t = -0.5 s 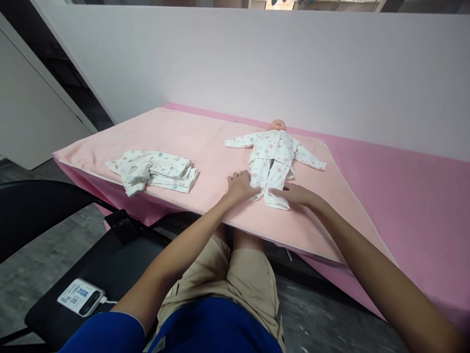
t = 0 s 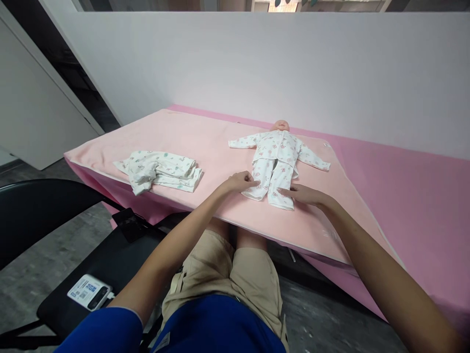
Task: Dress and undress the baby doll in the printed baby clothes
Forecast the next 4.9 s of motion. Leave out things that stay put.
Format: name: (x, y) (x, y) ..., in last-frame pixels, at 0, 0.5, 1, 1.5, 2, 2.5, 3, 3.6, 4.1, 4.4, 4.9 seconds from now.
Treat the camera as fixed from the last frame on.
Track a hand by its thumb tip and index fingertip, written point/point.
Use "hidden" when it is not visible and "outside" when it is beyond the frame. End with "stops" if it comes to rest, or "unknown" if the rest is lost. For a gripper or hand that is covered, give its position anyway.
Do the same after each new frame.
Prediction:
left hand: (262, 184)/(250, 184) (262, 185)/(251, 183) (261, 185)/(251, 183) (263, 189)/(250, 182) (261, 186)/(250, 185) (257, 185)/(250, 183) (257, 194)/(258, 183) (243, 195)/(246, 190) (239, 195)/(242, 190) (240, 197)/(246, 191) (255, 204)/(252, 206)

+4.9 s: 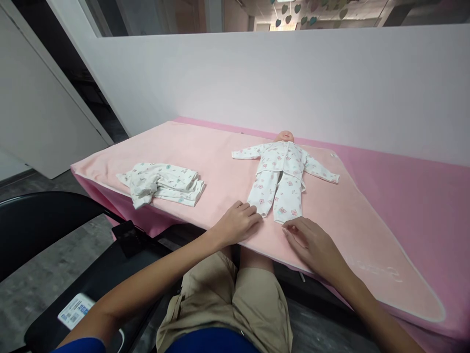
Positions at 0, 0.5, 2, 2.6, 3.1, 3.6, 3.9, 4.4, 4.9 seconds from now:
left hand: (260, 222)/(257, 223) (284, 150)/(279, 152) (287, 156)/(283, 160) (286, 156)/(283, 159) (288, 159)/(283, 160) (288, 156)/(282, 159) (290, 157)/(284, 158) (289, 157)/(282, 152) (289, 150)/(279, 150)
right hand: (289, 229)/(287, 229) (294, 152)/(298, 157) (290, 157)/(289, 157) (288, 156)/(290, 156) (283, 158)/(290, 158) (289, 154)/(290, 159) (290, 153)/(291, 158) (296, 152)/(297, 156) (288, 151)/(295, 154)

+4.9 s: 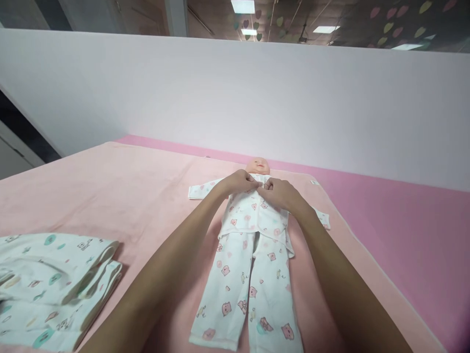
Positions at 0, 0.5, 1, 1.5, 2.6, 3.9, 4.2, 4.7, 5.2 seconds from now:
left hand: (262, 188)/(248, 189) (263, 187)/(250, 186) (264, 187)/(253, 187) (263, 186)/(249, 186) (262, 185)/(250, 187) (264, 185)/(251, 187) (266, 181)/(251, 185) (268, 178)/(255, 185) (263, 184)/(259, 182)
right hand: (261, 189)/(271, 194) (266, 181)/(270, 187) (266, 186)/(267, 181) (267, 185)/(267, 179) (265, 184)/(266, 183) (264, 185)/(267, 186) (265, 180)/(266, 186) stops

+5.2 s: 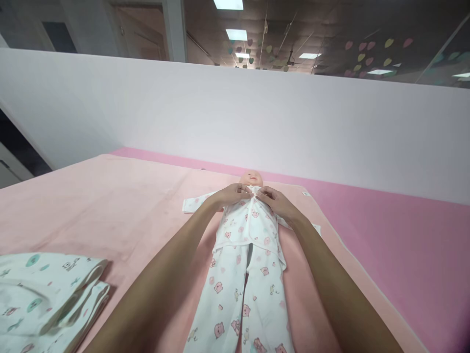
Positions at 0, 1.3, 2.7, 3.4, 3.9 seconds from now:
left hand: (254, 197)/(251, 194) (253, 186)/(254, 187) (251, 186)/(252, 187) (251, 185)/(252, 185) (253, 183)/(251, 181)
right hand: (257, 193)/(257, 198) (255, 184)/(257, 184) stops

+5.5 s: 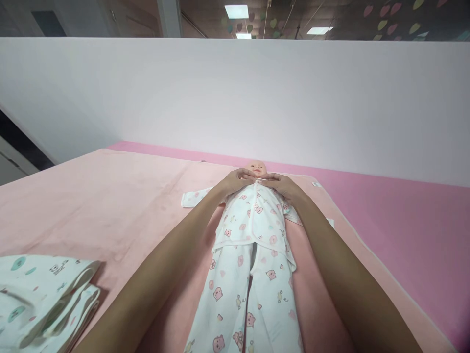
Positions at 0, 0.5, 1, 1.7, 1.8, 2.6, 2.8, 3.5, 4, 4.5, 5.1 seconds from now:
white baby pants with pink print: (247, 297) (247, 297) (247, 297) (247, 297) (247, 297) (244, 305) (245, 313) (245, 336) stops
white baby shirt with pink print: (254, 212) (254, 212) (251, 216) (253, 221) (253, 221) (253, 239) (253, 239) (253, 239) (253, 208) (253, 205) (252, 209)
right hand: (259, 184)/(261, 179) (257, 184)/(264, 181) (281, 218)/(279, 209) (294, 264)/(301, 276) (295, 264)/(306, 281) outside outside (305, 313)/(315, 332) (331, 227)/(334, 236) (344, 227)/(341, 231) (315, 229)/(323, 216)

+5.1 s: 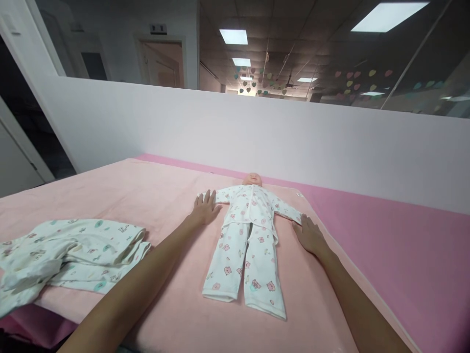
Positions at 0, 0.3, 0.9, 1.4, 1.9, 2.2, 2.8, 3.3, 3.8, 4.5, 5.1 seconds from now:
left hand: (221, 205)/(214, 191) (223, 197)/(221, 189) (250, 198)/(249, 199) (251, 198)/(249, 203) (250, 197)/(249, 202) (251, 196)/(248, 201) (251, 197)/(248, 202) (252, 196)/(248, 202) (253, 201)/(254, 199) (250, 197)/(250, 194) (251, 189)/(250, 193)
right hand: (295, 223)/(302, 216) (295, 211)/(297, 207) (252, 198)/(258, 206) (253, 200)/(256, 207) (253, 199)/(257, 206) (253, 199)/(256, 205) (253, 200)/(255, 205) (252, 200)/(255, 201) (256, 199)/(257, 198) (251, 188)/(256, 192) (252, 190)/(257, 195)

